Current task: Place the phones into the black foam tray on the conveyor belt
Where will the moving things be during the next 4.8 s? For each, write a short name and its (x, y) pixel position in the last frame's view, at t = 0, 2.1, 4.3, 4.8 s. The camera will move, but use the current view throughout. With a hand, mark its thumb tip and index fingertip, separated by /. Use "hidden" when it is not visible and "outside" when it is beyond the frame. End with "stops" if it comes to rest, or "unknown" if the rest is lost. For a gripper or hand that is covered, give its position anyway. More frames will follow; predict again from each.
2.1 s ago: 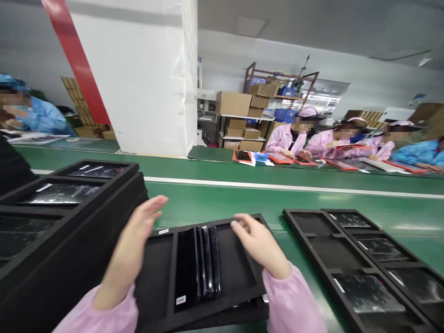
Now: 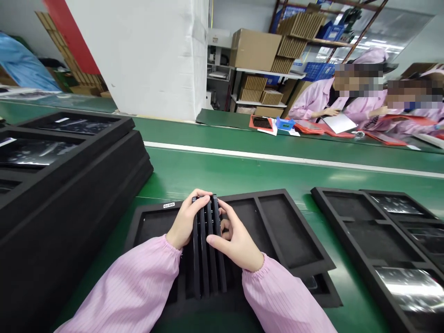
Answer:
black phone with white label: (196, 248) (195, 254) hidden (220, 210)
small stack of black phones: (216, 246) (216, 250) (226, 202) (233, 203)
left hand: (209, 195)/(211, 197) (214, 203)/(214, 201) (215, 192)/(216, 194) (214, 194)/(213, 192)
right hand: (208, 238)/(216, 199) (278, 239)/(280, 227) unknown

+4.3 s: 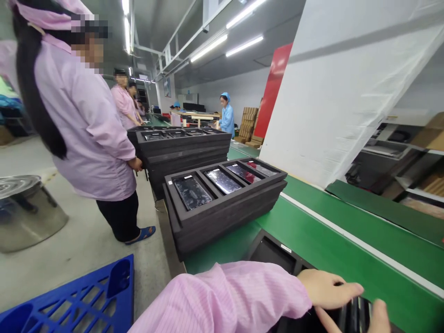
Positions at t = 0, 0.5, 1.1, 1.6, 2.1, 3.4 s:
black phone with white label: hidden (354, 317) outside (318, 327) (265, 286) (276, 282)
small stack of black phones: (358, 316) outside outside outside (338, 332) outside
left hand: (363, 289)/(351, 293) (360, 290)/(347, 287) (329, 332)/(327, 324) (320, 318)/(317, 303) (267, 282)/(267, 271) outside

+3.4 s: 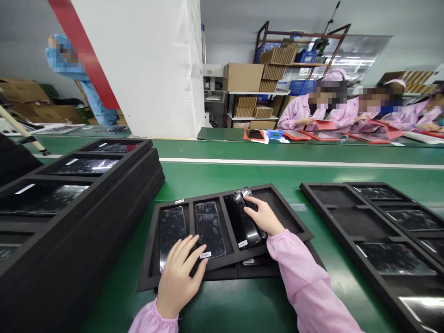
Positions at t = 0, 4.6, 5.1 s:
right hand: (246, 208)/(244, 197) (157, 172)/(168, 158) (209, 206)/(212, 192)

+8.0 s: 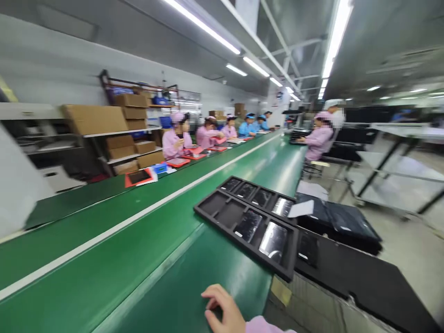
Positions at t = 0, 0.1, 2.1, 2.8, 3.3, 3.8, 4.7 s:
black foam tray with two phones: (244, 227) (244, 227) (257, 194) (255, 194) (256, 194) (255, 194) (260, 217)
black foam tray with four phones: (258, 196) (258, 196) (258, 196) (258, 196) (258, 196) (252, 201) (251, 232)
right hand: (212, 315)/(203, 298) (262, 288)/(260, 282) (293, 204)/(290, 208) (292, 204)/(289, 208) (307, 198)/(308, 196) (298, 224)/(291, 230) (312, 252)/(310, 258)

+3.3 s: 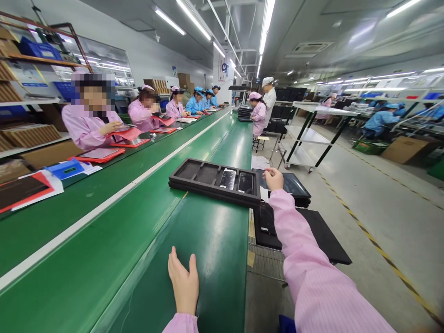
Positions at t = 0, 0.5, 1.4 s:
black foam tray with two phones: (216, 179) (215, 178) (225, 208)
black foam tray with four phones: (214, 192) (215, 194) (220, 256)
left hand: (190, 254)/(173, 247) (191, 255)/(173, 248) (179, 260)/(160, 254)
right hand: (266, 174)/(265, 171) (260, 200)/(253, 206) (277, 230)/(275, 234)

